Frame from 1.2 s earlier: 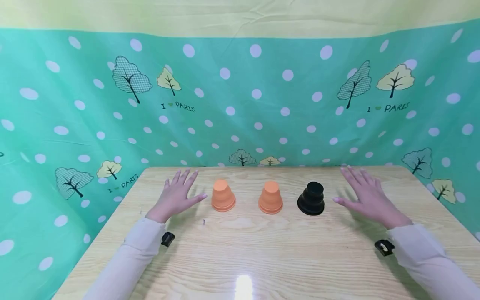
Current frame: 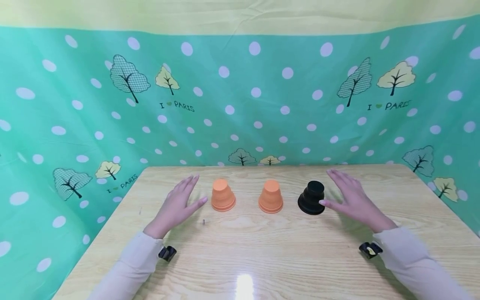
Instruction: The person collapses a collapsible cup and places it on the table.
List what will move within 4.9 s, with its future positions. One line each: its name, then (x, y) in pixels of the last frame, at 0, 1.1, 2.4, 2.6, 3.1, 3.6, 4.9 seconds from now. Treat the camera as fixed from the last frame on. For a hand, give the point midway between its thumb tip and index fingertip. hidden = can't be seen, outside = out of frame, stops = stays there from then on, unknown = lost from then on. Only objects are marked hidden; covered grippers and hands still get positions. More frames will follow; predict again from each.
black collapsible cup: (312, 197) (312, 197) (311, 198) (309, 196) (300, 197) (287, 201) (269, 210)
left hand: (198, 188) (211, 194) (236, 195) (238, 196) (245, 195) (251, 196) (261, 199)
right hand: (323, 187) (316, 183) (312, 188) (311, 187) (303, 191) (292, 198) (271, 213)

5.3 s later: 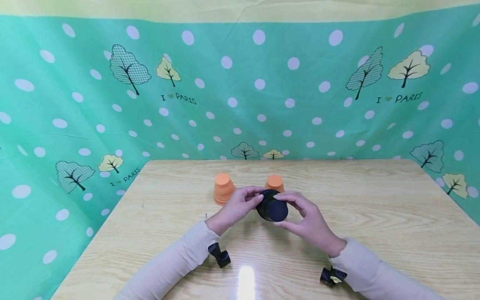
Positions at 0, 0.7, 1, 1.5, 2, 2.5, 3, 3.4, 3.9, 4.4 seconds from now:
black collapsible cup: (273, 206) (272, 206) (272, 207) (274, 211) (273, 210) (271, 210) (271, 211) (273, 208) (280, 197) (277, 197)
right hand: (274, 213) (283, 209) (286, 197) (281, 192) (276, 196) (274, 198) (274, 198) (275, 196) (284, 187) (283, 188)

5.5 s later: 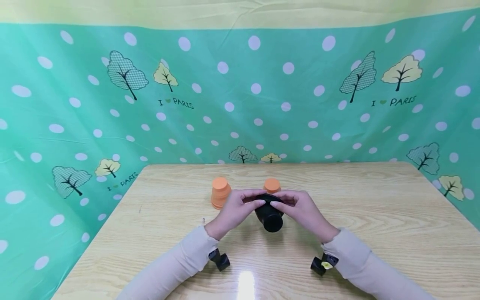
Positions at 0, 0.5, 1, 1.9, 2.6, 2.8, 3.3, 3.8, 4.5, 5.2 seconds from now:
black collapsible cup: (270, 212) (267, 213) (269, 204) (264, 205) (265, 210) (265, 208) (269, 199) (268, 199) (267, 199) (267, 211)
left hand: (264, 197) (262, 194) (260, 193) (257, 191) (262, 194) (260, 190) (257, 189) (258, 190) (257, 189) (264, 196)
right hand: (268, 202) (268, 204) (272, 196) (271, 196) (264, 199) (265, 198) (272, 189) (272, 189) (271, 189) (264, 200)

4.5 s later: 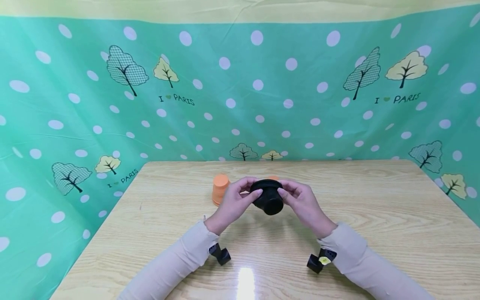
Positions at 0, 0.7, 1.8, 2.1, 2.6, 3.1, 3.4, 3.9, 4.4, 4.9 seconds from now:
black collapsible cup: (269, 197) (269, 209) (271, 198) (270, 198) stops
right hand: (273, 187) (266, 198) (274, 188) (272, 186) (272, 188) (272, 189) (272, 189) (272, 189) (273, 187) (270, 192)

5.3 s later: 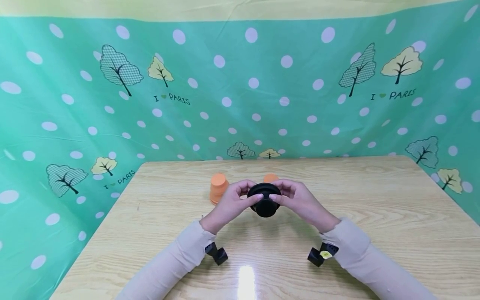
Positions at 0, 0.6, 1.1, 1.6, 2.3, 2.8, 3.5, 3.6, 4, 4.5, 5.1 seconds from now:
black collapsible cup: (264, 199) (267, 197) (271, 189) (270, 189) (270, 188) (268, 191) (267, 206) (267, 205) (268, 191) stops
left hand: (259, 196) (259, 189) (259, 184) (260, 185) (260, 182) (258, 183) (265, 195) (265, 194) (259, 182) stops
right hand: (265, 193) (269, 191) (276, 184) (274, 184) (275, 183) (272, 186) (265, 203) (265, 202) (271, 189) (270, 187) (269, 191)

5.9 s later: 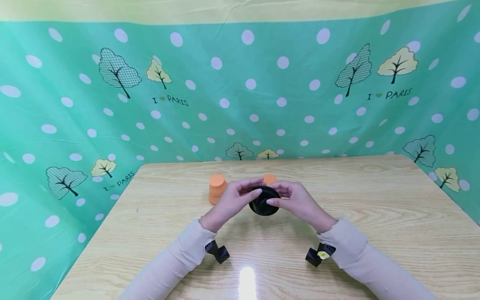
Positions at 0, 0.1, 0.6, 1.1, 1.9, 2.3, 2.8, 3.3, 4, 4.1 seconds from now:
black collapsible cup: (264, 201) (263, 197) (265, 191) (265, 192) (264, 196) (264, 202) (266, 191) stops
right hand: (264, 196) (265, 193) (269, 187) (270, 188) (265, 193) (263, 196) (269, 186) stops

